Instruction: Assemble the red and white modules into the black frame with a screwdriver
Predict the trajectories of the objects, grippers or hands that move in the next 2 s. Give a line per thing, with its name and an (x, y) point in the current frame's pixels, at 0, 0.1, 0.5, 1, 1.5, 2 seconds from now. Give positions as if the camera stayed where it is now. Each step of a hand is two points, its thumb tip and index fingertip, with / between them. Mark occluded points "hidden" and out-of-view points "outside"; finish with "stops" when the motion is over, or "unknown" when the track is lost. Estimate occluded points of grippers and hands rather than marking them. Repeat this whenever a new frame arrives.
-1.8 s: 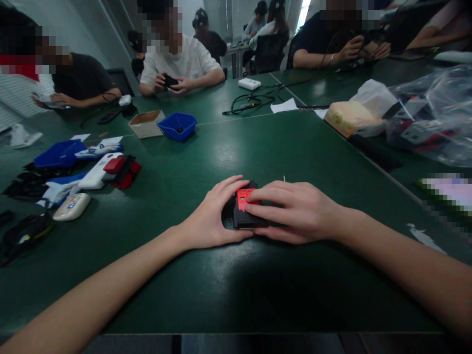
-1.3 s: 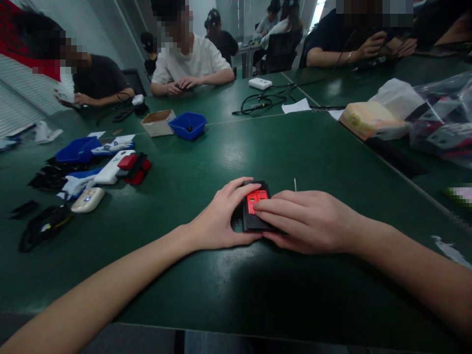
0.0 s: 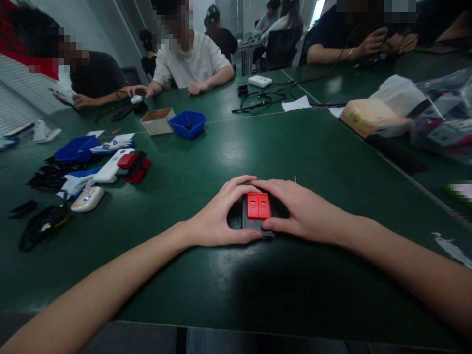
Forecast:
red and white module assembly in black frame: (257, 210) (258, 210) (260, 209) (258, 197) (245, 187) (239, 192)
left hand: (261, 241)/(264, 192) (261, 244)/(265, 193) (251, 239)/(265, 209) (247, 224)/(259, 196) (254, 211)/(243, 164) (252, 212)/(243, 169)
right hand: (257, 223)/(250, 185) (257, 226)/(250, 184) (263, 224)/(252, 183) (263, 212)/(258, 178) (256, 204)/(257, 176) (261, 208)/(246, 188)

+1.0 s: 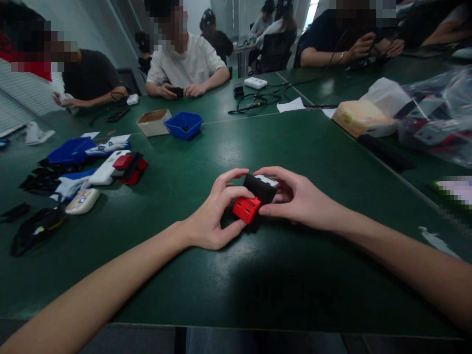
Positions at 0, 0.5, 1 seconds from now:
red and white module assembly in black frame: (254, 198) (241, 188) (236, 193)
left hand: (243, 224)/(255, 197) (250, 211)/(239, 165) (249, 213)/(238, 170)
right hand: (259, 212)/(254, 179) (252, 205)/(253, 177) (257, 209)/(242, 189)

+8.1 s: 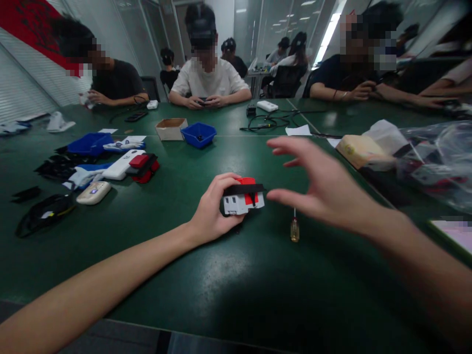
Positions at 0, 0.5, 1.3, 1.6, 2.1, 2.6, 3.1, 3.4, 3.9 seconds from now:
red and white module assembly in black frame: (243, 197) (238, 197) (222, 183) (228, 186) (227, 185) (240, 191) stops
small black bracket: hidden hidden (239, 225) (239, 228) (244, 203) (242, 206) stops
left hand: (243, 213)/(244, 186) (246, 217)/(236, 176) (233, 178)/(223, 173) (239, 186)/(229, 178) (240, 201)/(229, 179) (253, 212)/(241, 181) (253, 211)/(242, 182) (251, 209)/(241, 184) (251, 208)/(239, 184)
right hand: (268, 194)/(268, 151) (245, 216)/(246, 189) (239, 241)/(234, 210) (242, 232)/(243, 228) (251, 207)/(250, 210) (248, 204)/(250, 207) (249, 204)/(251, 206) (249, 204)/(251, 204) (249, 210)/(250, 205)

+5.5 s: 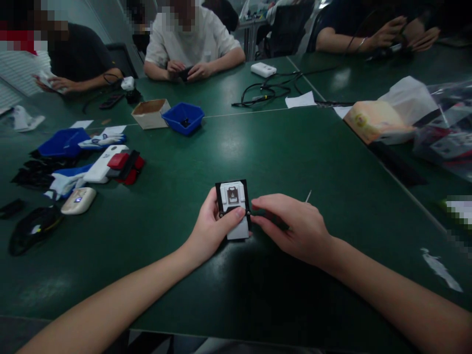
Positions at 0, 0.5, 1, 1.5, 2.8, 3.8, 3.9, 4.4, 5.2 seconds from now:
red and white module assembly in black frame: (233, 207) (237, 210) (233, 205) (244, 180) (245, 181) (242, 180) stops
small black bracket: (233, 209) (238, 214) (234, 207) (245, 182) (245, 186) (242, 183) stops
screwdriver with translucent handle: (308, 199) (308, 199) (285, 215) (260, 233) (273, 211) (274, 209) (276, 206) stops
left hand: (245, 210)/(235, 197) (254, 218)/(241, 195) (247, 205)/(236, 191) (256, 185)/(246, 172) (257, 188)/(246, 173) (253, 185)/(241, 169) stops
right hand: (257, 219)/(250, 209) (257, 220)/(251, 219) (267, 222)/(256, 207) (271, 228)/(263, 230) (293, 237)/(284, 219) (285, 224)/(278, 212) (286, 220)/(282, 206) (288, 221)/(282, 207) (286, 220)/(284, 209)

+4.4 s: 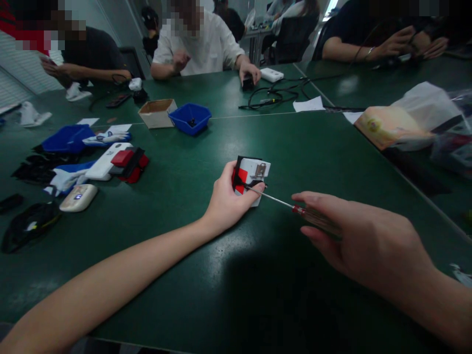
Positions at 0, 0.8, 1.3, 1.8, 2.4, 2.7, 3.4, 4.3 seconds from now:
screwdriver with translucent handle: (295, 208) (295, 210) (295, 210) (306, 209) (313, 204) stops
right hand: (308, 225)/(299, 211) (305, 225)/(300, 212) (302, 224)/(294, 215) (317, 224)/(303, 221) (321, 212)/(313, 211) (316, 212)/(312, 205) (319, 216)/(309, 207) (320, 213)/(309, 205)

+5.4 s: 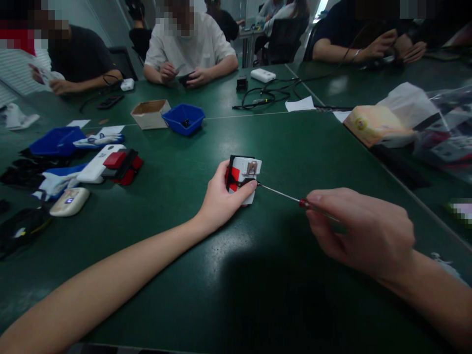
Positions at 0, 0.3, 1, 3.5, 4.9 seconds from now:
red and white module assembly in black frame: (243, 178) (242, 178) (242, 177) (147, 135) (146, 134)
screwdriver with translucent handle: (304, 204) (303, 202) (303, 199) (287, 199) (283, 192)
empty black plastic frame: (125, 164) (125, 164) (125, 164) (125, 164) (195, 184)
left hand: (255, 182)/(243, 168) (256, 183)/(244, 168) (254, 181)/(243, 168) (165, 133)/(146, 124) (191, 170)/(204, 173)
right hand: (308, 213)/(300, 203) (307, 212)/(300, 201) (307, 210)/(301, 197) (289, 201)/(286, 202) (283, 200)/(271, 192)

